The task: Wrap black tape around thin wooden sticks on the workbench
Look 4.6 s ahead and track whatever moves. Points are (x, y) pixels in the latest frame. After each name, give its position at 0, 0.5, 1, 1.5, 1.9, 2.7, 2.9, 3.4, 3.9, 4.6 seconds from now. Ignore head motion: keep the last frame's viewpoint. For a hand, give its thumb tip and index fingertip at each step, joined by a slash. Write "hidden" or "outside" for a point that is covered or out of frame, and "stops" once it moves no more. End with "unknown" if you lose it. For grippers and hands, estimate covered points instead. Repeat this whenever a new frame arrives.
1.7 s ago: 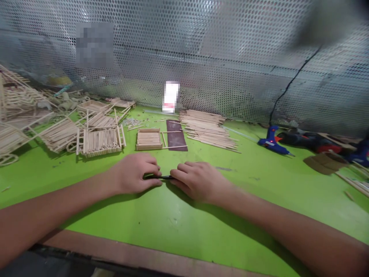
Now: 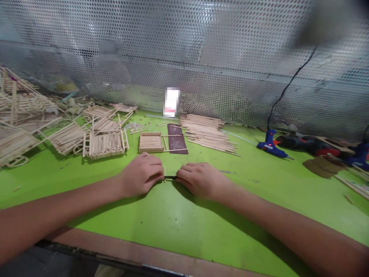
red and black utility knife: (174, 178) (167, 178) (170, 177) (171, 177) (172, 177) (172, 178) (168, 177) stops
left hand: (163, 175)/(159, 180) (159, 181)/(161, 172) (159, 182)/(166, 171) (162, 176)/(162, 175) (164, 184)/(168, 173) (161, 175)/(159, 178) (156, 174)/(154, 178) (158, 182)/(165, 173) (158, 180)/(163, 174) (159, 173)/(156, 176)
right hand: (176, 178)/(181, 180) (169, 179)/(174, 179) (173, 178)/(178, 179) (173, 178)/(177, 178) (175, 178)/(178, 179) (175, 178)/(180, 180) (170, 178)/(174, 179) (168, 178)/(171, 178) (169, 178)/(172, 178) (171, 178)/(176, 179)

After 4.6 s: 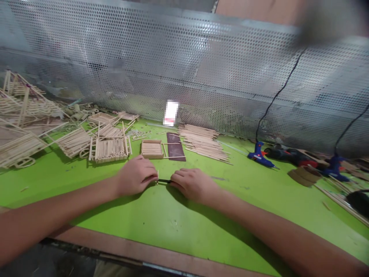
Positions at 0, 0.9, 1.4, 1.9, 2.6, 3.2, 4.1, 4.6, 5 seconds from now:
red and black utility knife: (168, 182) (178, 171) (202, 166) stops
short thin wooden stick: (157, 176) (165, 181) (167, 182) (169, 183) (170, 184) (172, 184) hidden hidden (173, 182)
left hand: (159, 177)/(156, 180) (158, 178)/(157, 180) (155, 177)/(159, 179) (162, 184)/(165, 181) (164, 189)/(170, 187) (165, 190)/(173, 187) (163, 191)/(173, 187) (160, 189)/(173, 187) (165, 186)/(174, 184)
right hand: (170, 182)/(174, 184) (178, 171)/(180, 172) (177, 181)/(168, 177) (175, 182)/(174, 183) (177, 186)/(174, 186) (174, 183)/(177, 186) (178, 184)/(178, 187) (181, 184)/(176, 186) (176, 183)/(179, 186)

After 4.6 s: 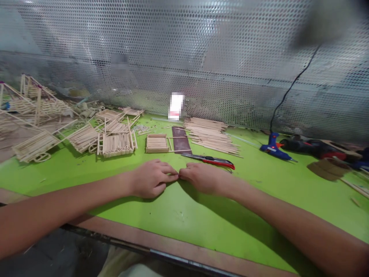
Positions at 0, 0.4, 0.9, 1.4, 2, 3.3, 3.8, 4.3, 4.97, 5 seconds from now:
short thin wooden stick: hidden (180, 175) (176, 176) (176, 183) (176, 177) stops
left hand: (167, 183)/(180, 181) (171, 180)/(180, 177) (175, 176)/(174, 178) (174, 184)/(174, 187) (171, 181)/(177, 179) (173, 177)/(176, 176) (173, 175)/(175, 177) (169, 168)/(172, 170) (167, 166)/(164, 172) (166, 165)/(162, 172)
right hand: (188, 178)/(183, 180) (183, 176)/(186, 180) (181, 177)/(179, 178) (180, 183)/(176, 185) (180, 178)/(182, 181) stops

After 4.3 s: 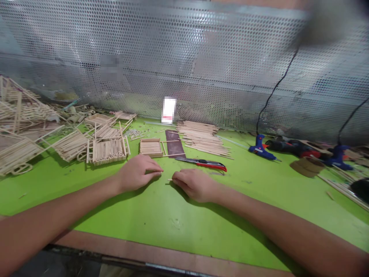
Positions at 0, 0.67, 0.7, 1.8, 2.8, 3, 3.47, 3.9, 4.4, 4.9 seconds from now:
short thin wooden stick: (170, 182) (170, 181) (170, 181) (170, 181) (172, 190) (170, 189) stops
left hand: (163, 173)/(165, 175) (161, 172)/(158, 178) (160, 171)/(155, 178) (129, 142)/(122, 150) (134, 152)/(130, 156) (136, 154)/(132, 158) (140, 154)/(128, 157) (146, 154)/(130, 154) (146, 154)/(134, 157) (150, 156)/(142, 161)
right hand: (173, 182)/(176, 185) (172, 182)/(176, 185) (172, 182)/(176, 185) (172, 182)/(175, 184) (173, 187)/(168, 186) stops

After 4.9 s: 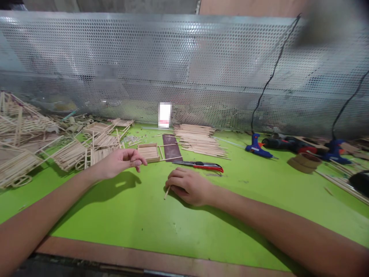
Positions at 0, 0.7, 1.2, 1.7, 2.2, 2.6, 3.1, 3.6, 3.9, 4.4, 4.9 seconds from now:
left hand: (145, 161)/(139, 166) (144, 166)/(129, 168) (144, 166)/(129, 170) (144, 162)/(140, 171) (144, 164)/(129, 168) (143, 163)/(132, 169) (146, 171)/(131, 173) (144, 177)/(131, 174) (143, 174)/(130, 172) (140, 172)/(129, 170) (137, 165)/(128, 168)

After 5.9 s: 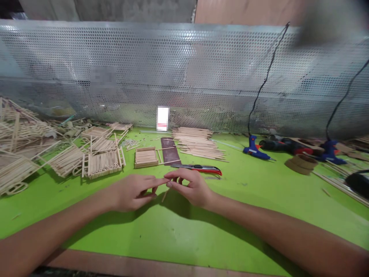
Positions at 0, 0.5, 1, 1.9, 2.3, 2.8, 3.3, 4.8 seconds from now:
red and black utility knife: (197, 168) (197, 168) (197, 168) (197, 168) (197, 168) (186, 168) (182, 168) (181, 168)
left hand: (153, 195)/(168, 184) (151, 194)/(168, 187) (151, 193)/(167, 188) (149, 193)/(167, 186) (152, 192)/(168, 183) (161, 203)/(169, 196) (162, 203)/(164, 197) (159, 194)/(164, 189)
right hand: (166, 184)/(163, 179) (167, 186)/(166, 183) (167, 188)/(166, 185) (166, 186)/(167, 186) (178, 169)/(176, 168) (184, 167)/(185, 167) (180, 169)/(182, 167) (180, 169)/(180, 168)

